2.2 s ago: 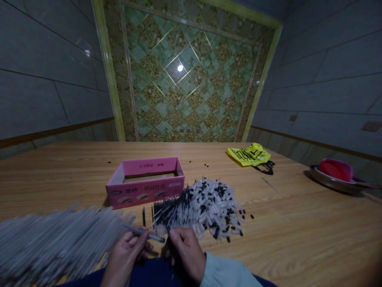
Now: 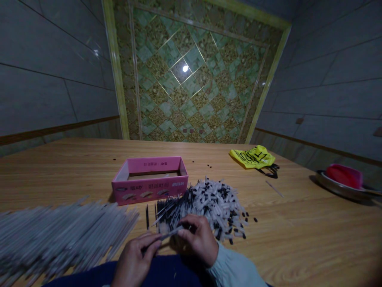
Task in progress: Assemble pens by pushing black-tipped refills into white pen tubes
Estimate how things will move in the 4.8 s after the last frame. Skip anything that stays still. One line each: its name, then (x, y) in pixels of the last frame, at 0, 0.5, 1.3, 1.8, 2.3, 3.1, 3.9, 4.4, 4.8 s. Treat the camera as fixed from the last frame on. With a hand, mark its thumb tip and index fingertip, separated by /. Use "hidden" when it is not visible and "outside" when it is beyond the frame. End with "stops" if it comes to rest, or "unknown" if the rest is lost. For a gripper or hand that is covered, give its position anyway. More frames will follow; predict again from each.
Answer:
translucent white pen tube: (165, 235) (165, 220) hidden hidden hidden hidden hidden hidden hidden
translucent white pen tube: hidden hidden (135, 227) (137, 229) (138, 222) (134, 217) (144, 224) (151, 227) (152, 224)
left hand: (162, 240)/(167, 234) (148, 229)/(148, 215) (123, 239)/(128, 231) (126, 236)/(130, 233) (148, 224)/(145, 221) (141, 224)/(143, 216) (127, 235)/(143, 219) (130, 240)/(151, 223) (147, 231)/(154, 221)
right hand: (179, 231)/(177, 228) (183, 212)/(184, 211) (170, 171)/(173, 175) (182, 216)/(181, 216) (185, 240)/(188, 243) (187, 230)/(193, 233) (206, 228)/(208, 233) (198, 230)/(203, 235) (197, 214)/(201, 219)

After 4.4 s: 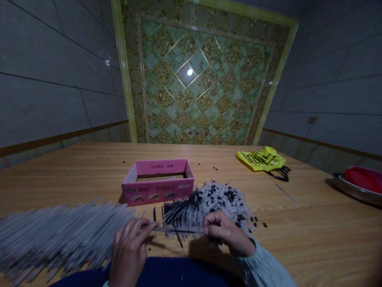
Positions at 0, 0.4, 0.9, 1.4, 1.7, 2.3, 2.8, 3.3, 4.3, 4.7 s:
translucent white pen tube: (159, 229) (159, 225) (158, 223) (160, 224) (160, 225) (170, 233) (172, 235) stops
left hand: (139, 241)/(159, 225) (155, 232)/(161, 222) (154, 232)/(157, 222) (156, 232)/(159, 223) (157, 232)/(161, 223) (164, 240)/(171, 230) (164, 243)/(173, 231) (162, 245)/(174, 235) (158, 246)/(174, 234) (158, 246)/(173, 235)
right hand: (204, 233)/(209, 238) (203, 217)/(207, 223) (223, 228)/(219, 226) (220, 230)/(216, 227) (215, 226)/(213, 224) (190, 228)/(189, 222) (190, 232)/(187, 227) (189, 229)/(190, 238) (187, 230)/(190, 239) (187, 231)/(191, 242)

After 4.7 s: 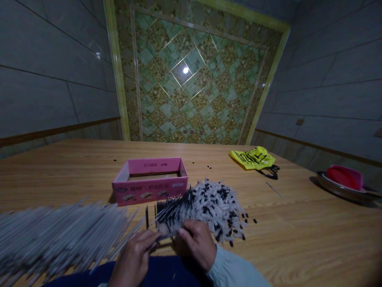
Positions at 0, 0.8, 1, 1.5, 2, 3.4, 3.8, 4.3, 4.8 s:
translucent white pen tube: (164, 236) (163, 236) (164, 236) (156, 232) (160, 232) (143, 232) (145, 232) (150, 235) (150, 234)
translucent pen cap: hidden hidden hidden hidden (186, 218) (174, 235) (173, 233) hidden hidden
left hand: (149, 245)/(166, 234) (152, 244)/(166, 232) (152, 244)/(166, 233) (154, 238)/(158, 228) (156, 240)/(165, 228) (155, 231)/(150, 230) (154, 232)/(148, 230) (158, 235)/(153, 235) (157, 234)/(153, 236)
right hand: (180, 229)/(184, 240) (180, 230)/(183, 235) (181, 230)/(181, 235) (207, 211)/(200, 206) (191, 217)/(187, 214) (176, 237)/(173, 235) (177, 235)/(175, 235) (175, 240)/(173, 237) (173, 243)/(168, 238)

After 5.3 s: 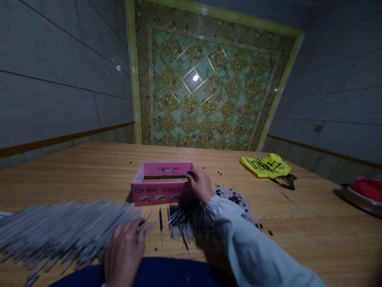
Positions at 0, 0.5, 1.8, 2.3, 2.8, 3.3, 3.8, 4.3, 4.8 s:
translucent white pen tube: hidden (146, 232) (159, 228) (167, 237) (166, 236) (150, 226) (147, 223) (153, 228) (157, 229)
black-tipped pen refill: (184, 241) (184, 241) (180, 240) (180, 241) (180, 242) (179, 234) (173, 240) (179, 236) hidden
left hand: (146, 228)/(146, 223) (141, 237)/(141, 234) (164, 229)/(163, 224) (171, 234)/(172, 236) (171, 234)/(170, 236) (151, 229)/(152, 224) (146, 226)/(146, 222) (155, 225)/(152, 227) (159, 232)/(158, 228)
right hand: (190, 178)/(188, 175) (182, 176)/(183, 181) (190, 253)/(192, 252) (204, 232)/(203, 230) (192, 252)/(194, 253) (189, 247)/(190, 246) (189, 254)/(188, 251) (190, 244)/(191, 243) (205, 223)/(203, 222)

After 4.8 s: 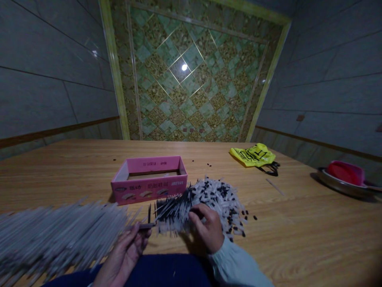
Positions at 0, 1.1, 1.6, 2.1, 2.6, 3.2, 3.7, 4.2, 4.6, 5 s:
left hand: (144, 230)/(143, 226) (138, 230)/(137, 223) (138, 228)/(139, 220) (138, 231)/(138, 223) (138, 230)/(138, 223) (137, 232)/(138, 224) (150, 229)/(148, 225) (153, 228)/(151, 226) (154, 230)/(151, 227) (156, 230)/(153, 225)
right hand: (192, 216)/(190, 215) (197, 221)/(197, 218) (198, 216)/(195, 216) (209, 239)/(209, 231) (204, 237)/(205, 229) (209, 212)/(210, 211) (170, 237)/(173, 235) (172, 236)/(169, 235) (172, 237)/(169, 234) (171, 239)/(173, 235)

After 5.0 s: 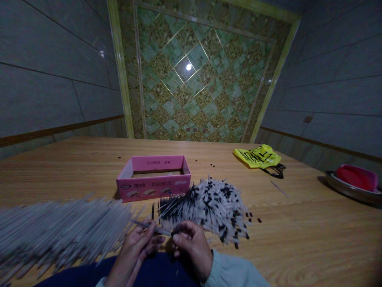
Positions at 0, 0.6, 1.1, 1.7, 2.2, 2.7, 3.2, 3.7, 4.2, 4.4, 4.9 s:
translucent white pen tube: (152, 228) (153, 228) (154, 231) (152, 229) (153, 229) (149, 226) (149, 226) (147, 224) (166, 230) stops
translucent pen cap: hidden hidden hidden hidden hidden hidden hidden (186, 226) (193, 213) (189, 217) (182, 226)
left hand: (160, 228)/(157, 223) (160, 229)/(157, 225) (162, 232)/(160, 229) (160, 230)/(158, 227) (159, 228)/(156, 226) (156, 223)/(154, 223) (157, 223)/(156, 224) (154, 223)/(158, 220) (167, 238)/(171, 226) (167, 238)/(173, 228) (168, 239)/(173, 228)
right hand: (174, 238)/(176, 233) (173, 237)/(176, 233) (179, 226)/(176, 247) (174, 234)/(175, 240) (180, 225)/(179, 245) (194, 224)/(192, 223) (208, 235)/(208, 232) (188, 229)/(189, 228) (195, 212)/(195, 211) (193, 216)/(195, 215) (185, 224)/(189, 221)

